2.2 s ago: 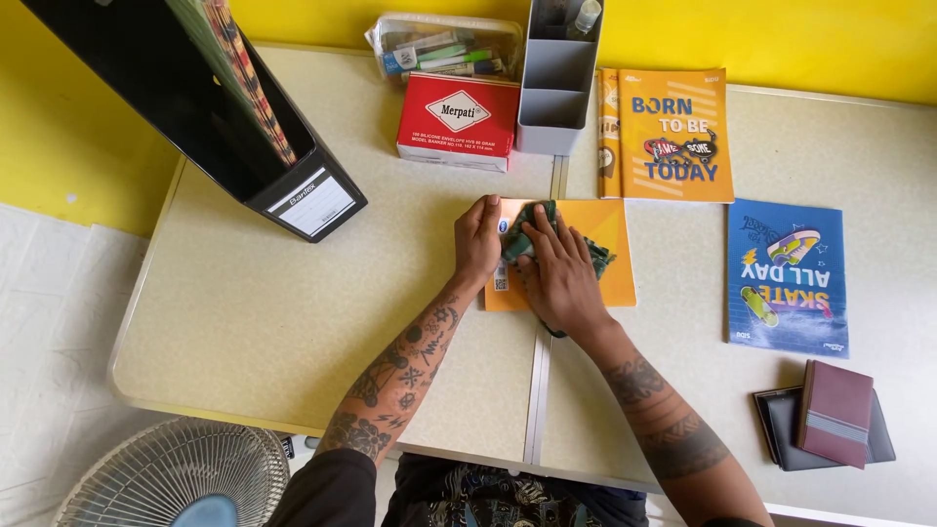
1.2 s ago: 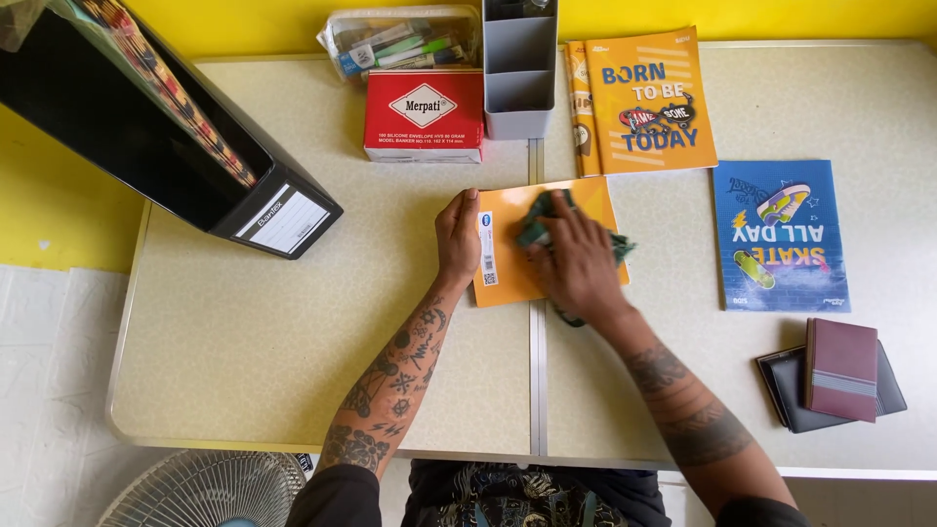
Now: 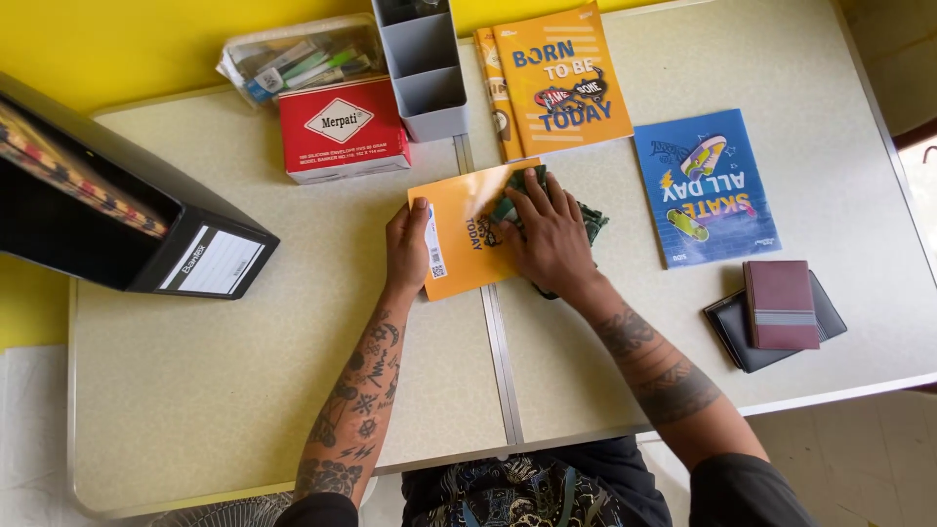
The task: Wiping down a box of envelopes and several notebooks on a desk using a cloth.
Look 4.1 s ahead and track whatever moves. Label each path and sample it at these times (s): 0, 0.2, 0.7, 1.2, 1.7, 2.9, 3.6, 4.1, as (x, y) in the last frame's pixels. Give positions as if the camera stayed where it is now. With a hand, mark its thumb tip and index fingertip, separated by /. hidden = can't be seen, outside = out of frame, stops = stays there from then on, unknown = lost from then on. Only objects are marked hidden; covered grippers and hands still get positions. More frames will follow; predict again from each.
orange Born To Be Today notebook: (488, 227) (493, 230) (486, 232) (484, 238) (474, 241) (483, 234) (471, 230) (481, 229)
green checked cloth: (548, 220) (512, 227) (544, 228) (481, 245) (534, 232) (485, 239) (526, 222) (520, 234)
left hand: (421, 202)/(439, 212) (417, 199)/(438, 214) (409, 201)/(431, 215) (410, 206)/(433, 218) (406, 209)/(426, 224) (400, 205)/(427, 205) (401, 203)/(423, 214) (428, 205)/(433, 210)
right hand: (500, 229)/(508, 190) (466, 227)/(482, 190) (505, 237)/(513, 198) (438, 257)/(449, 215) (495, 241)/(506, 204) (446, 245)/(463, 208) (482, 219)/(496, 189) (478, 249)/(485, 211)

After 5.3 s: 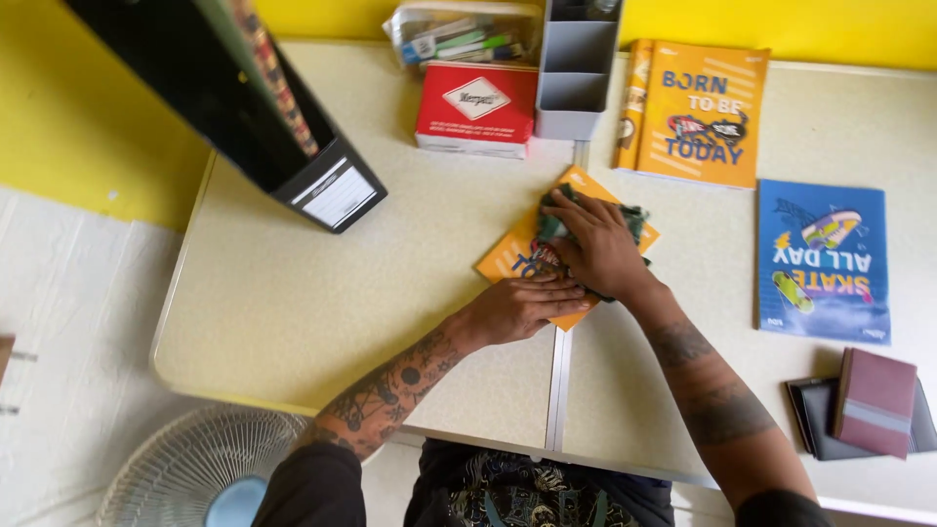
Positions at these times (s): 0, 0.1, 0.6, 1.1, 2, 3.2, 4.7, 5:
orange Born To Be Today notebook: (565, 249) (566, 249) (572, 225) (561, 226) (555, 245) (556, 244) (564, 248) (565, 255)
green checked cloth: (590, 230) (587, 226) (563, 259) (552, 262) (547, 249) (612, 233) (565, 232) (611, 223)
left hand: (554, 316)/(590, 305) (549, 309)/(580, 301) (544, 271)/(520, 223) (513, 255)/(465, 195) (501, 243)/(513, 224) (503, 254)/(514, 238) (494, 241)/(508, 234) (499, 250)/(510, 230)
right hand: (560, 244)/(555, 199) (552, 240)/(547, 199) (563, 231)/(555, 226) (555, 236)/(537, 232) (536, 251)/(538, 212) (579, 226)/(592, 192) (530, 244)/(538, 198) (575, 219)/(588, 183)

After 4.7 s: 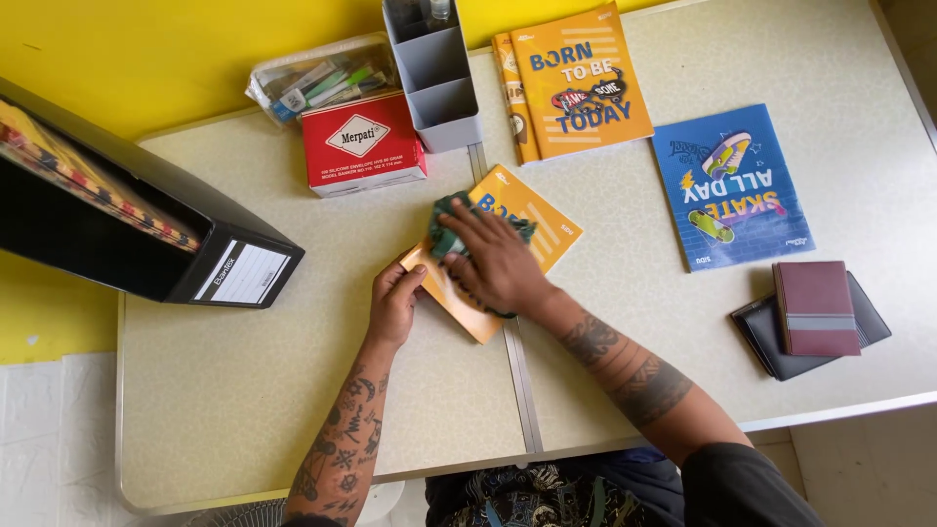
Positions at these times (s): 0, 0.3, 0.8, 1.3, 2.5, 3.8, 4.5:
green checked cloth: (476, 242) (520, 219) (476, 252) (521, 235) (437, 271) (521, 228) (494, 242)
left hand: (421, 266)/(433, 255) (427, 274)/(434, 251) (427, 275)/(431, 251) (432, 280)/(432, 247) (397, 265)/(414, 250) (425, 265)/(414, 231) (426, 269)/(423, 236)
right hand: (446, 263)/(442, 217) (484, 225)/(488, 187) (439, 270)/(445, 226) (483, 244)/(493, 204) (413, 288)/(414, 242) (482, 241)/(487, 195) (463, 256)/(466, 211)

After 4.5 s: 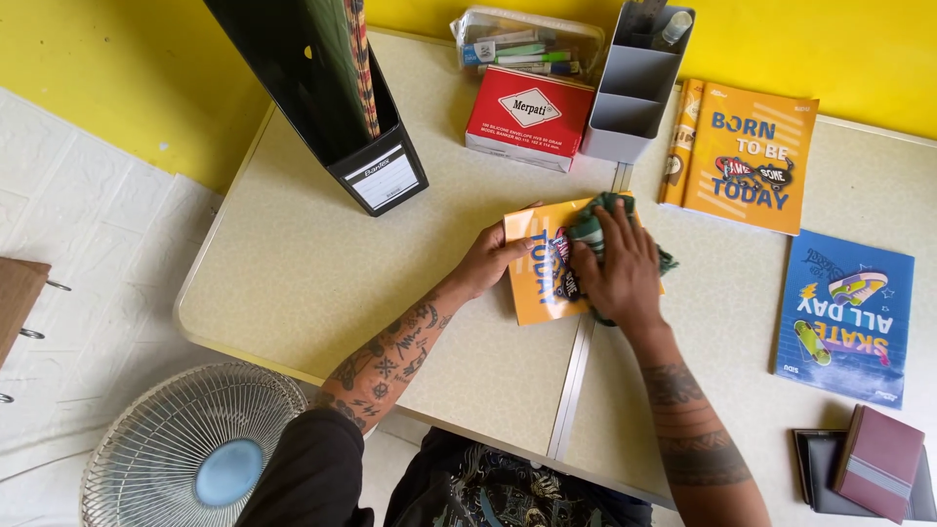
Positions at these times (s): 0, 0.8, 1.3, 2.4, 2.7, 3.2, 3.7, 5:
green checked cloth: (616, 246) (618, 245) (595, 242) (586, 243) (644, 241) (589, 253) (618, 266) (630, 261)
left hand: (531, 244)/(539, 214) (528, 235)/(535, 222) (503, 215)/(522, 210) (508, 216)/(537, 209) (539, 238)/(542, 226) (501, 226)/(526, 221) (522, 229)/(530, 229) (528, 224)/(533, 235)
right hand: (581, 246)/(602, 206) (579, 253)/(596, 212) (560, 235)/(590, 203) (550, 242)/(579, 203) (596, 235)/(626, 197) (551, 256)/(573, 215) (574, 260)/(601, 225) (590, 257)/(609, 223)

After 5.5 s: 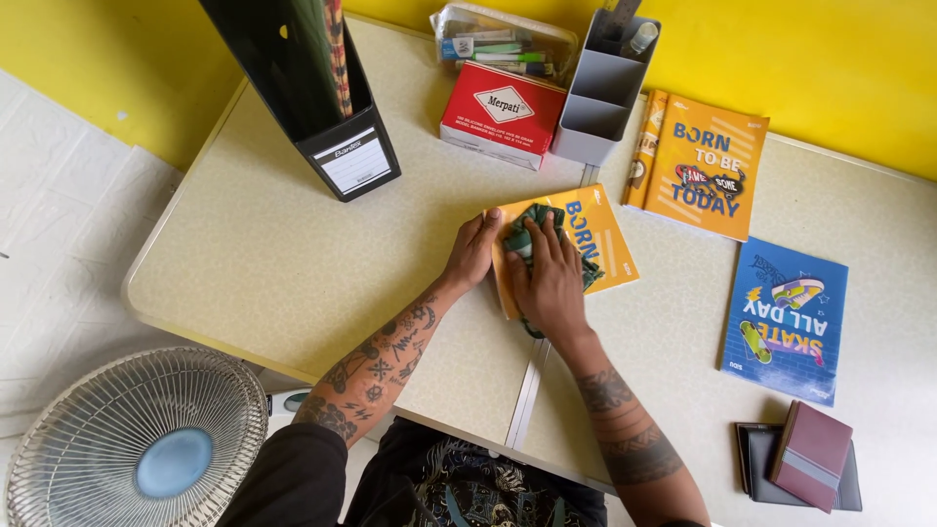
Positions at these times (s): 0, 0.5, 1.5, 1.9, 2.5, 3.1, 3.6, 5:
green checked cloth: (546, 258) (594, 254) (559, 239) (600, 251) (573, 249) (570, 259) (612, 257) (612, 249)
left hand: (495, 209)/(509, 218) (515, 229)/(508, 234) (513, 221)/(520, 207) (508, 224)/(516, 218) (517, 225)/(517, 220) (504, 212)/(517, 209) (506, 231)/(514, 224) (521, 239)/(526, 230)
right hand: (512, 254)/(533, 219) (557, 242)/(581, 213) (527, 230)/(559, 205) (567, 242)/(587, 214) (540, 243)/(564, 213) (540, 254)/(561, 220) (577, 249)/(593, 219) (575, 241)/(593, 210)

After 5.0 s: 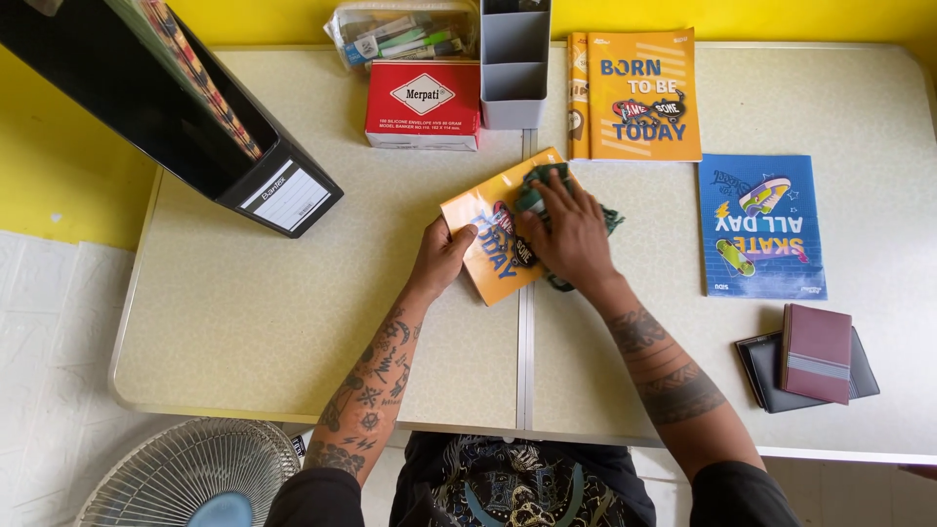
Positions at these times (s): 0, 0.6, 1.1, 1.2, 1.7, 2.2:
green checked cloth: (564, 214) (512, 225) (543, 212) (510, 219) (558, 212) (499, 231)
left hand: (474, 227)/(478, 216) (467, 221)/(477, 203) (470, 219)/(471, 208) (465, 219)/(469, 204) (465, 220)/(471, 210) (473, 228)/(467, 191)
right hand: (524, 216)/(536, 180) (479, 230)/(487, 195) (503, 207)/(521, 175) (478, 218)/(492, 184) (522, 211)/(534, 179) (479, 222)/(491, 184)

